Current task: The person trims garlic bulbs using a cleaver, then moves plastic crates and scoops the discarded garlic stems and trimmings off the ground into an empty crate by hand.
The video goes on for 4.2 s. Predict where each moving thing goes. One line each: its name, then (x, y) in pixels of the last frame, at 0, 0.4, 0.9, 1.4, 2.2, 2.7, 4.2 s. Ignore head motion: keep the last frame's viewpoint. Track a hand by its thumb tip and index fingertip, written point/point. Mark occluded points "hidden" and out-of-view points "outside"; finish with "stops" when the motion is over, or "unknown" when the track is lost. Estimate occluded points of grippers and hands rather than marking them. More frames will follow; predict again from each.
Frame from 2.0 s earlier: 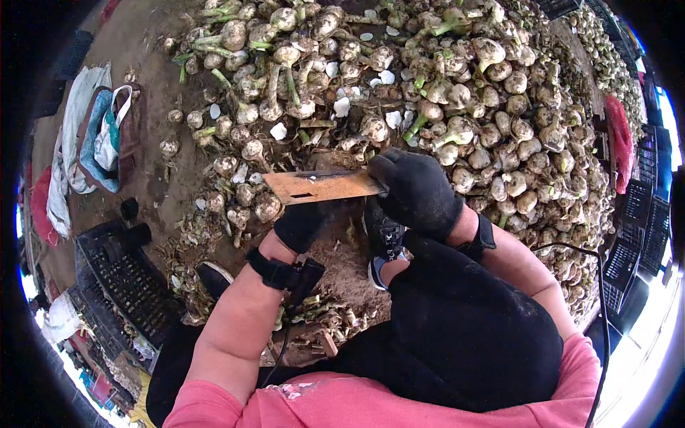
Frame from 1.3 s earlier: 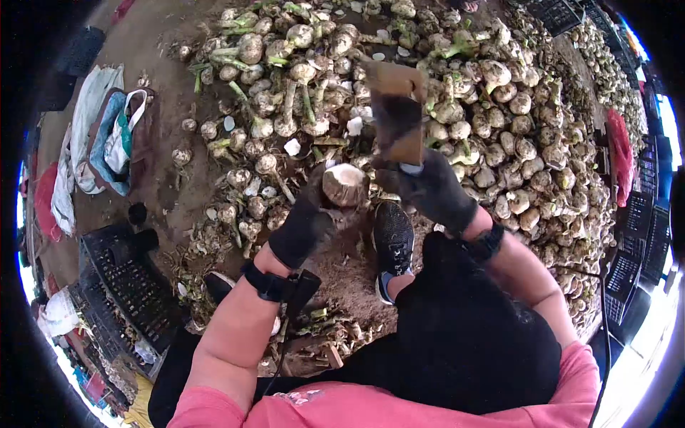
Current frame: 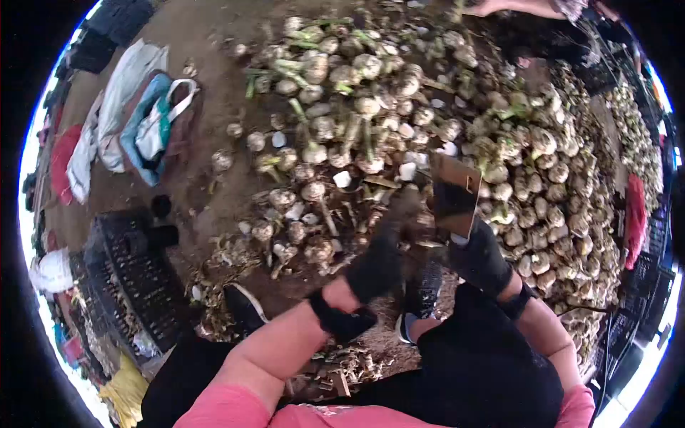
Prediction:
cleaver: (456, 196) (575, 224) (503, 204) (373, 244) (476, 197) (447, 193) (398, 230)
garlic bulb: (222, 159) (222, 159) (222, 159) (369, 218) (420, 262) (421, 253) hidden
garlic bulb: (314, 192) (314, 192) (314, 192) (314, 192) (314, 192) (314, 192) (374, 233)
left hand: (425, 248)/(423, 197) (259, 191)/(248, 179) (243, 183)/(245, 174) (362, 237)/(368, 225) (419, 281)/(421, 244) (415, 266)/(422, 225) (373, 238)/(378, 220)
right hand: (445, 243)/(440, 224) (555, 252)/(561, 236) (495, 231)/(501, 226) (424, 258)/(427, 237) (485, 230)/(484, 216) (446, 241)/(446, 227) (444, 246)/(447, 233)

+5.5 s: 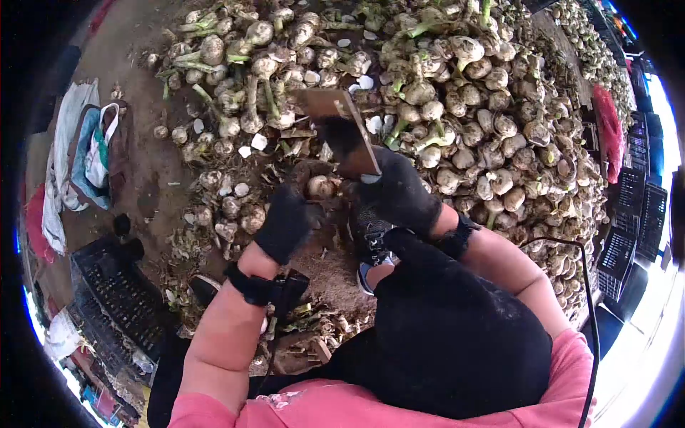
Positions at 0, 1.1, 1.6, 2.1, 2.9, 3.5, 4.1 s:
cleaver: (340, 131) (601, 139) (422, 115) (592, 144) (460, 129) (427, 128) (395, 128)
garlic bulb: hidden (354, 137) (356, 201) hidden hidden hidden hidden
handful of small garlic bulbs: (179, 135) (179, 135) (179, 135) (179, 135) (179, 125) (181, 182) (201, 247)
left hand: (340, 204)/(334, 167) (345, 154)/(337, 123) (351, 204)/(353, 184) (173, 168)/(164, 160) (193, 130)/(187, 110) (185, 178)/(176, 160) (209, 246)/(190, 231)
right hand: (357, 181)/(352, 165) (563, 160)/(570, 154) (392, 181)/(395, 163) (556, 168)/(560, 163) (456, 162)/(458, 155) (424, 165)/(425, 155) (403, 165)/(400, 156)

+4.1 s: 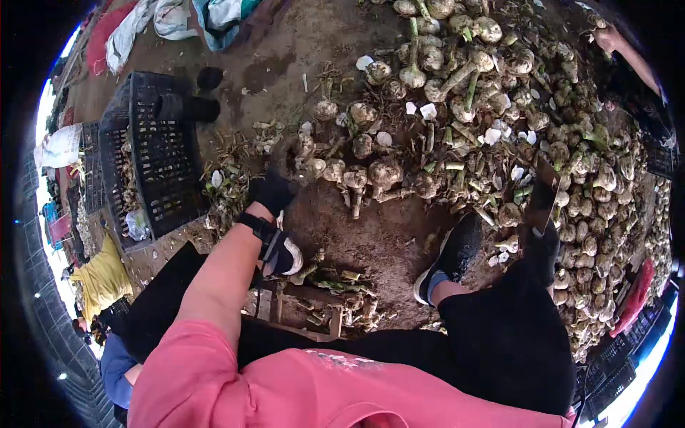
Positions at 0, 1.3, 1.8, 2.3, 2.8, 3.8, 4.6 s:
cleaver: (541, 195) (553, 182) (524, 189) (498, 167) (461, 197) (531, 173) (611, 236)
handful of small garlic bulbs: (301, 158) (142, 161) hidden hidden hidden hidden hidden
garlic bulb: hidden (317, 173) (317, 173) (419, 179) (462, 182) (497, 204) hidden
left hand: (307, 162)/(297, 134) (147, 164)/(135, 131) (296, 184)/(304, 156) (407, 203)/(423, 159) (456, 199)/(464, 191) (494, 220)/(505, 195) (437, 214)/(449, 183)
right hand: (527, 224)/(529, 217) (536, 216)/(541, 205) (515, 221)/(519, 210) (507, 211)/(509, 201) (494, 234)/(506, 211) (517, 211)/(521, 195) (584, 263)/(585, 257)

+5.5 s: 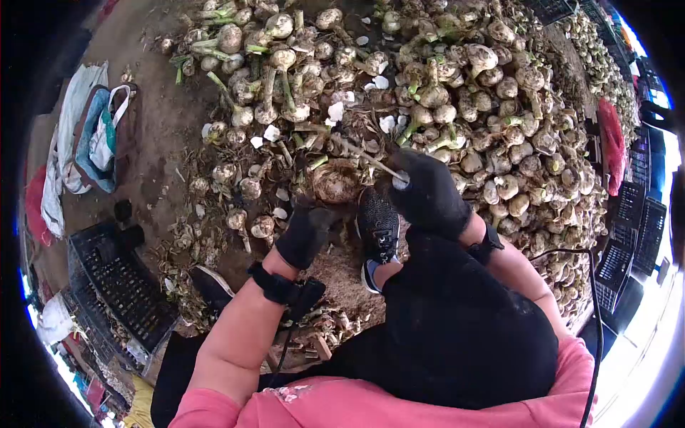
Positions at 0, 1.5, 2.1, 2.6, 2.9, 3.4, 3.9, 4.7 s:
cleaver: (362, 155) (380, 113) (507, 110) (375, 163) (325, 196) (351, 158) (370, 130) (433, 123)
large garlic bulb: (336, 184) (339, 188) (466, 175) hidden hidden hidden hidden hidden
garlic bulb: (303, 194) (303, 194) (303, 194) (323, 186) (327, 194) (337, 212) (345, 180) (403, 174)
left hand: (344, 203)/(348, 184) (353, 205)/(348, 168) (356, 226)/(355, 183) (326, 201)/(321, 169) (335, 205)/(342, 191) (342, 214)/(351, 192) (356, 199)/(352, 163) (340, 207)/(337, 162)
right hand: (390, 181)/(389, 163) (392, 166)/(391, 152) (485, 172)/(485, 156) (409, 180)/(407, 172) (387, 203)/(378, 180) (405, 181)/(402, 167) (379, 172)/(372, 156) (431, 176)/(426, 155)

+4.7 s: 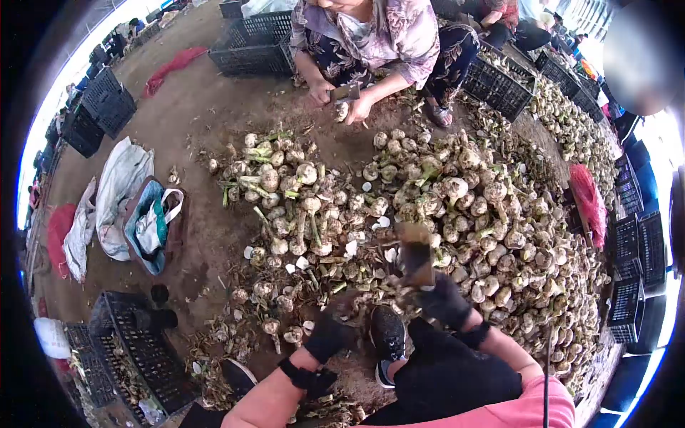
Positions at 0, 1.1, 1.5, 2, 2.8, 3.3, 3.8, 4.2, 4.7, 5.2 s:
cleaver: (415, 255) (359, 253) (344, 306) (349, 312) (371, 268) (399, 256) (551, 217) (335, 298) (338, 311) (400, 257)
garlic bulb: (262, 289) (350, 298) (346, 290) (349, 324) (358, 298) (350, 294) hidden hidden hidden hidden
garlic bulb: (271, 326) (271, 326) (271, 326) (271, 326) (271, 326) (271, 326) (271, 326) (318, 305) (349, 296) (357, 304)
left hand: (357, 317)/(354, 286) (361, 309)/(353, 280) (352, 309)/(355, 295) (345, 310)/(356, 305) (364, 311)/(359, 282) (354, 294)/(357, 283) (280, 338)/(268, 327) (319, 308)/(320, 294) (361, 316)/(360, 305) (367, 321)/(360, 295)
right hand: (417, 290)/(413, 276) (369, 292)/(364, 279) (389, 305)/(384, 293) (385, 309)/(380, 294) (378, 298)/(376, 285) (389, 299)/(389, 286) (532, 251)/(538, 243) (375, 303)/(371, 291) (380, 315)/(376, 299) (401, 288)/(402, 280)

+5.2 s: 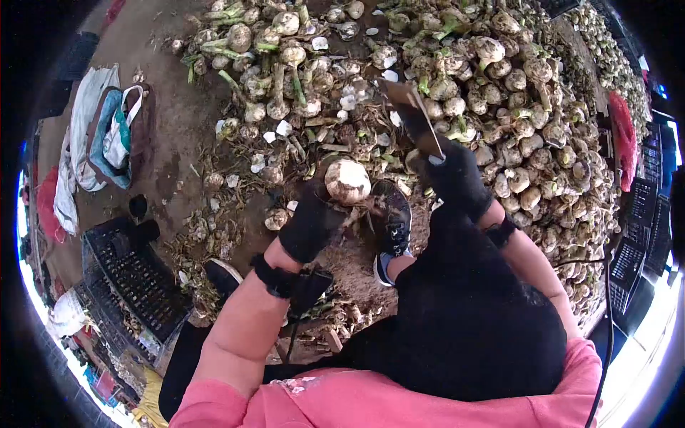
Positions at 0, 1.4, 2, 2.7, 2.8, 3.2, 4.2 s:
cleaver: (413, 118) (533, 95) (376, 106) (336, 182) (335, 183) (363, 146) (416, 108)
garlic bulb: (348, 181) (509, 137) hidden hidden hidden hidden hidden
garlic bulb: (273, 174) (286, 171) (348, 172) (348, 184) (348, 185) (347, 194) (360, 174)
left hand: (363, 206)/(354, 167) (287, 180)/(287, 158) (363, 188)/(360, 154) (356, 187)/(363, 173) (355, 185)/(363, 174) (353, 205)/(357, 176) (365, 190)/(359, 155)
right hand: (413, 162)/(415, 150) (511, 143)/(515, 135) (387, 163)/(381, 146) (392, 193)/(389, 168) (392, 193)/(389, 168) (419, 163)/(417, 148) (395, 175)/(394, 158)

